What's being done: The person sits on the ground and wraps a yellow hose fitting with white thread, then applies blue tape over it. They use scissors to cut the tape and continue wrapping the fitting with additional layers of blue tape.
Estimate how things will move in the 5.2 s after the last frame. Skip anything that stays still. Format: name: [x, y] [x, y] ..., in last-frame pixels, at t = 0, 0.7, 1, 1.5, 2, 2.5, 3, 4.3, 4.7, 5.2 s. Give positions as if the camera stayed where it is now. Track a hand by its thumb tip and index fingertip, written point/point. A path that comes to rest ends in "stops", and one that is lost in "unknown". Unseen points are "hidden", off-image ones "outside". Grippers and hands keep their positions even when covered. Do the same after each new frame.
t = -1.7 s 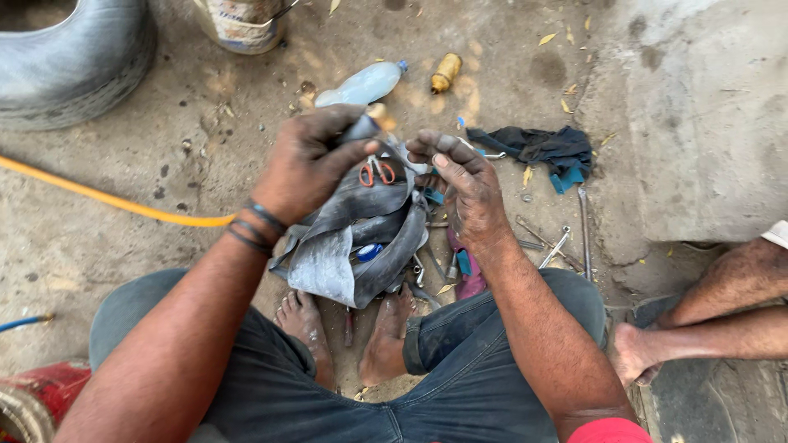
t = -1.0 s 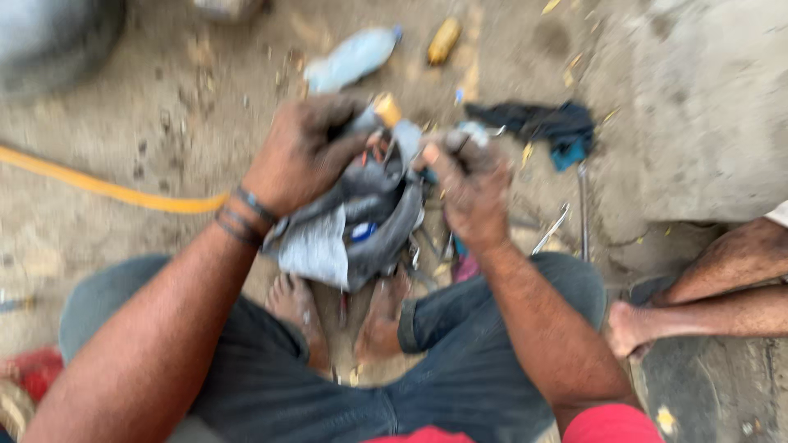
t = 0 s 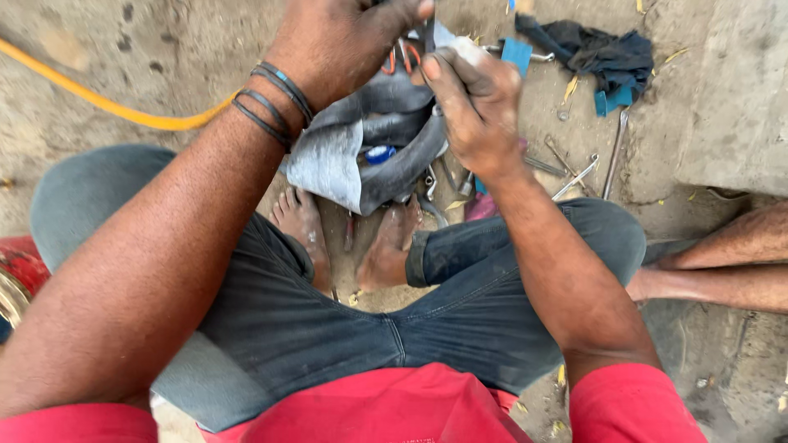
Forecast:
yellow hose with fitting: [160, 122] outside [271, 38] outside outside [384, 22] outside outside [448, 53] [446, 46]
roll of blue tape: [379, 154] hidden hidden hidden hidden [337, 102] [408, 87] outside [484, 3] outside
left hand: [429, 8]/[416, 10] outside outside unknown
right hand: [430, 57]/[421, 74] [371, 142]/[361, 114] [324, 71]/[320, 43] [302, 9]/outside [328, 93]/[320, 75] [372, 115]/[370, 93] [439, 94]/[448, 67] [518, 30]/outside [465, 47]/outside [458, 41]/outside

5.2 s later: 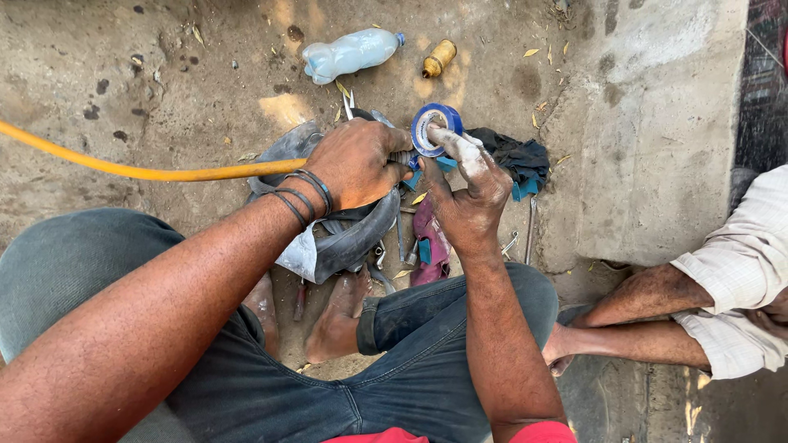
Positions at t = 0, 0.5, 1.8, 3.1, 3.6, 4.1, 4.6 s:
yellow hose with fitting: [410, 161] [422, 165] [426, 160] [415, 140] [440, 197] [437, 173] [437, 182]
roll of blue tape: [436, 129] [434, 132] [425, 127] [402, 173] [423, 140] [426, 144] [429, 149]
left hand: [407, 175]/[416, 148] [416, 180]/[408, 158] [414, 163]/[398, 169] [403, 145]/[403, 131] [430, 205]/[417, 187] [425, 186]/[419, 150] [422, 196]/[417, 169]
right hand: [421, 161]/[437, 136] [421, 170]/[439, 135] [436, 167]/[445, 159] [376, 184]/[383, 174] [415, 165]/[410, 146] [397, 180]/[395, 173] [452, 155]/[435, 154]

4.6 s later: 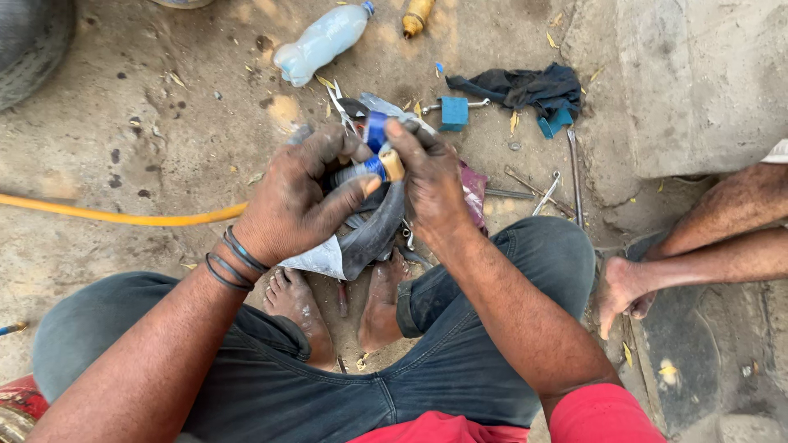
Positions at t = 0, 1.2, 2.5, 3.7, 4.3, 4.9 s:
yellow hose with fitting: [385, 166] [421, 198] [368, 121] [390, 166] [390, 163] [357, 109]
roll of blue tape: [377, 130] hidden [367, 166] hidden [395, 150] [393, 178]
left hand: [373, 186]/[361, 159] [409, 211]/[412, 187] [356, 136]/[358, 128] [380, 184]/[393, 137] [387, 186]/[400, 145] [355, 134]/[363, 101]
right hand: [402, 130]/[387, 133] [436, 104]/[437, 115] [368, 155]/[366, 152] [374, 144]/[377, 133] [378, 152]/[375, 144] [390, 157]/[380, 158]

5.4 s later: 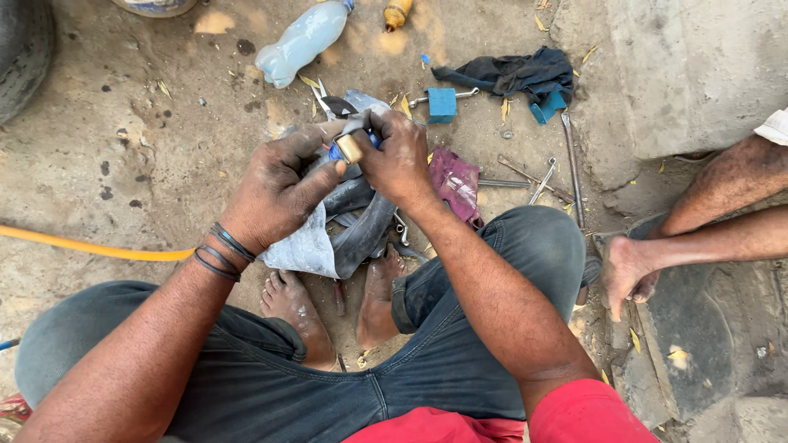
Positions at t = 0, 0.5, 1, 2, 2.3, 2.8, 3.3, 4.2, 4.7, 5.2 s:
yellow hose with fitting: [346, 149] [372, 169] [367, 161] [399, 252] [298, 74] [335, 109] [334, 103] [335, 97] [362, 117] [356, 121]
roll of blue tape: [373, 139] [380, 137] [411, 121] [479, 86] [433, 113] [366, 131] [354, 134] [362, 128] [375, 129] [370, 134]
left hand: [345, 172]/[348, 133] [364, 190]/[366, 147] [359, 174]/[366, 139] [379, 268]/[388, 247] [305, 104]/[291, 124] [337, 127]/[323, 140] [336, 126]/[329, 127] [345, 119]/[334, 119] [365, 135]/[355, 124] [357, 140]/[346, 134]
right hand: [354, 129]/[361, 126] [368, 132]/[374, 132] [357, 146]/[361, 148] [495, 53]/[496, 60] [447, 75]/[436, 77] [382, 103]/[377, 100] [373, 102]/[366, 105] [406, 95]/[387, 106] [404, 98]/[388, 105] [407, 103]/[394, 121]

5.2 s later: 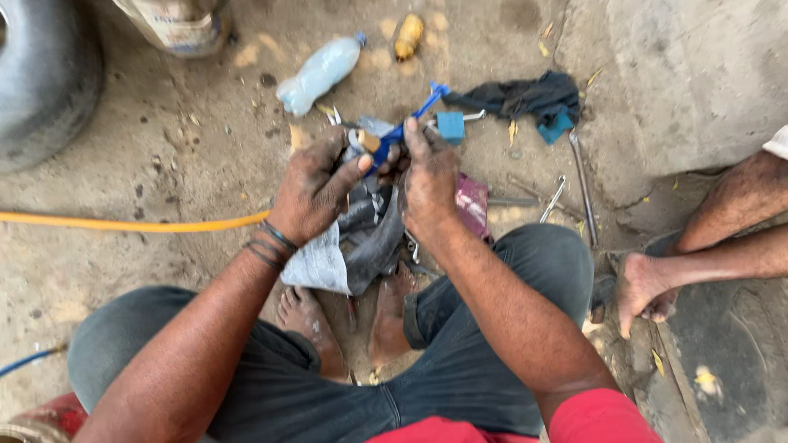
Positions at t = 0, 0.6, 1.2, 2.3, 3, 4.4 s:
yellow hose with fitting: [364, 141] [399, 171] [452, 222] [489, 193] [466, 187] [458, 196]
roll of blue tape: [378, 153] [404, 197] hidden hidden hidden hidden
orange-handled scissors: [336, 119] [336, 119] [336, 119] [290, 131] [287, 242] [444, 277]
left hand: [365, 158]/[356, 153] [404, 199]/[395, 181] [451, 245]/[431, 226] [475, 213]/[476, 196] [465, 202]/[448, 191] [459, 217]/[439, 202]
right hand: [412, 124]/[401, 141] [479, 204]/[485, 195] [532, 270]/[545, 268] [306, 138]/[323, 123] [292, 289]/[292, 283] [446, 285]/[436, 274]

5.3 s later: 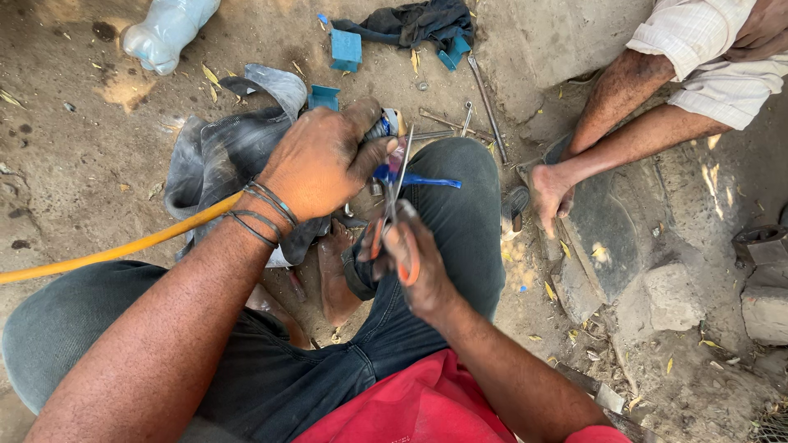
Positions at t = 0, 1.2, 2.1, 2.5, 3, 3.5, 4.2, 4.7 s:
yellow hose with fitting: [385, 124] [359, 109] [452, 81] [435, 89] [431, 96] [431, 101] [390, 115] [404, 124]
orange-handled scissors: [395, 215] [395, 175] [542, 168] [533, 215] hidden hidden hidden hidden
left hand: [398, 146]/[373, 136] [367, 135]/[337, 124] [454, 104]/[426, 90] [440, 106]/[424, 86] [435, 120]/[407, 106] [434, 125]/[404, 118] [411, 133]/[382, 102] [403, 142]/[380, 126]
right hand: [393, 232]/[372, 221] [376, 187]/[374, 188] [533, 182]/[512, 175] [516, 218]/[527, 212] [447, 251]/[453, 257] [471, 167]/[472, 147] [416, 140]/[428, 139] [442, 98]/[448, 104]

